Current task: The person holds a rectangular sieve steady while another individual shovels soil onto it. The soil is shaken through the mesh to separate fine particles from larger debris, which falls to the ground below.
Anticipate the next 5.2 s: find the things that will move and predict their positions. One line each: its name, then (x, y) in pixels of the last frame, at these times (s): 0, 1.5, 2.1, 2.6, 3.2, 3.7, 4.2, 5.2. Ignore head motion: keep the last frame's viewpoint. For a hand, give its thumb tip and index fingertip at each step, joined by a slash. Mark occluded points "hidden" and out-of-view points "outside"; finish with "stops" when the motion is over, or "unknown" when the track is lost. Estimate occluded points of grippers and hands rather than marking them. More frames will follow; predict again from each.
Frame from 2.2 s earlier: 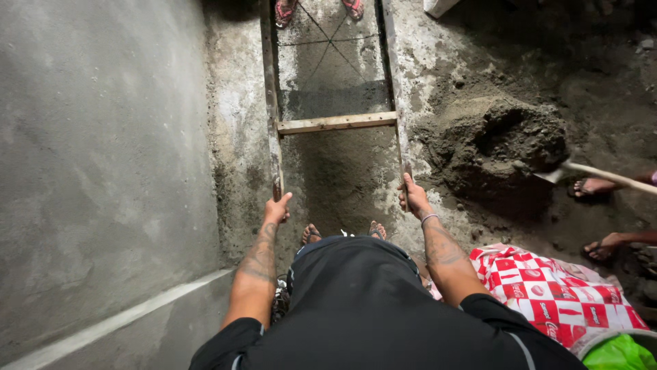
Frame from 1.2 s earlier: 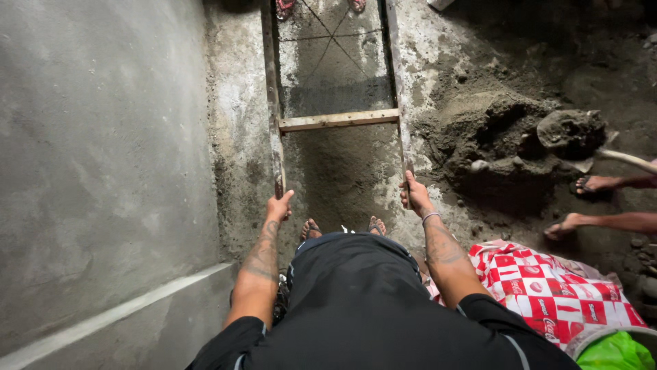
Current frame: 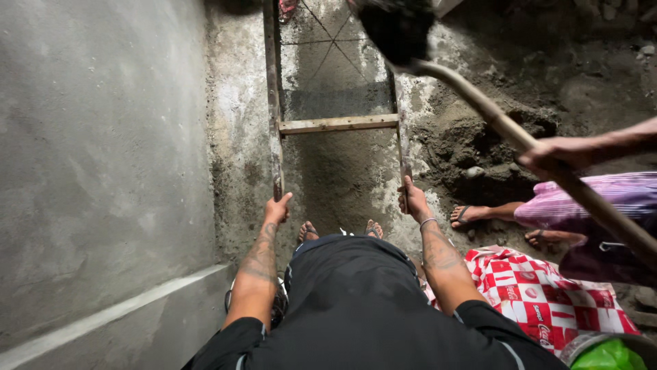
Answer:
wooden-framed mesh sieve: (337, 90) (337, 65) (336, 48) (339, 122) (336, 97) (335, 44) (339, 123) (335, 77)
left hand: (294, 191)/(288, 200) (278, 164)/(284, 194) (278, 139)/(284, 168) (286, 222)/(294, 249) (282, 199)/(287, 218) (271, 134)/(281, 166) (287, 222)/(293, 248) (281, 172)/(288, 201)
right hand: (405, 174)/(398, 190) (418, 148)/(405, 175) (417, 128)/(408, 149) (412, 214)/(399, 234) (412, 185)/(399, 212) (416, 122)/(408, 140) (412, 214)/(399, 233) (409, 157)/(401, 185)

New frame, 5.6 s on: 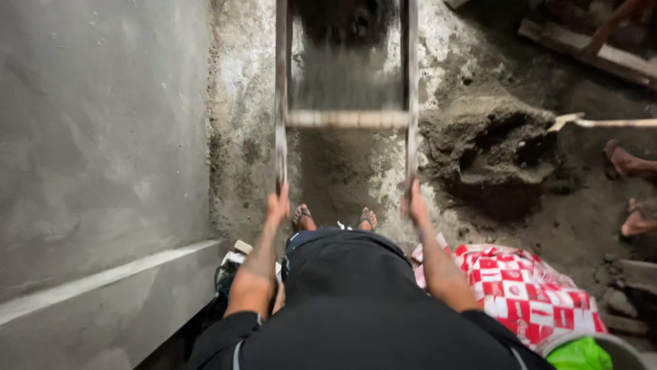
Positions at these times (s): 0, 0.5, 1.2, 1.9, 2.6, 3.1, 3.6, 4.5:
wooden-framed mesh sieve: (347, 84) (348, 39) (349, 90) (346, 113) (348, 126) (357, 33) (351, 117) (350, 105)
left hand: (287, 180)/(289, 208) (277, 120)/(282, 152) (287, 177)/(290, 205) (286, 205)/(290, 235) (283, 220)/(289, 244) (279, 111)/(282, 136) (287, 207)/(290, 235) (283, 188)/(290, 216)
right hand: (413, 178)/(402, 197) (423, 123)/(411, 146) (414, 179)/(401, 204) (410, 209)/(395, 233) (411, 225)/(395, 242) (433, 113)/(423, 130) (411, 211)/(396, 238) (412, 195)/(399, 220)

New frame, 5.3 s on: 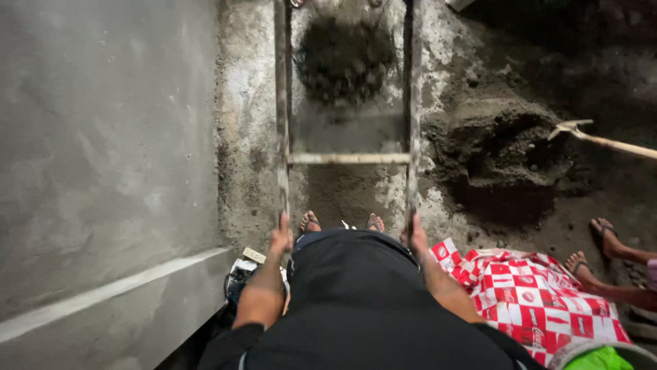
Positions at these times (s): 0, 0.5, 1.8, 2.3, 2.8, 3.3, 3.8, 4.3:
wooden-framed mesh sieve: (348, 119) (351, 47) (348, 114) (352, 71) (351, 72) (350, 116) (352, 35) (350, 130)
left hand: (286, 211)/(294, 238) (282, 140)/(285, 163) (286, 208)/(292, 231) (284, 163)/(290, 189) (285, 161)/(296, 184) (289, 211)/(295, 241) (277, 112)/(287, 144) (289, 221)/(296, 245)
right hand: (414, 212)/(399, 227) (427, 136)/(417, 153) (417, 205)/(404, 222) (428, 157)/(417, 177) (414, 156)/(407, 178) (416, 208)/(404, 230) (423, 111)/(416, 133) (412, 223)/(400, 241)

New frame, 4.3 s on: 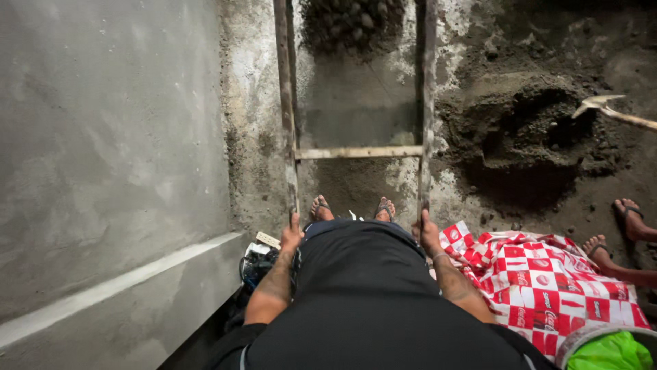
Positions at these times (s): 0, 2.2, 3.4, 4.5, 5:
wooden-framed mesh sieve: (357, 113) (367, 60) (358, 49) (360, 50) (364, 55)
left hand: (297, 208)/(305, 232) (306, 169)/(295, 170) (306, 156)/(300, 165) (309, 158)/(303, 166) (315, 164)/(310, 173)
right hand: (423, 207)/(410, 226) (410, 181)/(414, 190) (425, 148)/(413, 167) (426, 149)/(416, 164) (430, 152)/(421, 166)

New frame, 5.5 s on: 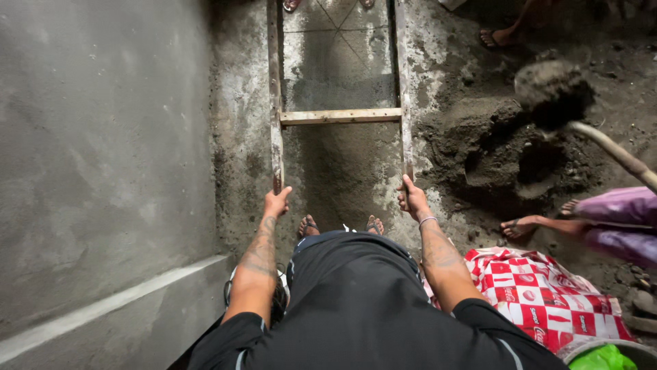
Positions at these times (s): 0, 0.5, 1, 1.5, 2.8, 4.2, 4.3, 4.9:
wooden-framed mesh sieve: (340, 83) (342, 84) (340, 83) (344, 83) (344, 110) (342, 86) (342, 80) (344, 116)
left hand: (293, 185)/(288, 194) (296, 186)/(291, 193) (294, 184)/(288, 192) (297, 183)/(292, 190) (284, 210)/(294, 238) (283, 176)/(291, 205) (283, 169)/(291, 198) (287, 210)/(294, 233)
right hand: (404, 174)/(397, 188) (407, 174)/(400, 188) (406, 173)/(399, 188) (409, 171)/(403, 187) (419, 210)/(402, 232) (413, 174)/(399, 195) (415, 167)/(400, 188) (416, 208)/(402, 228)

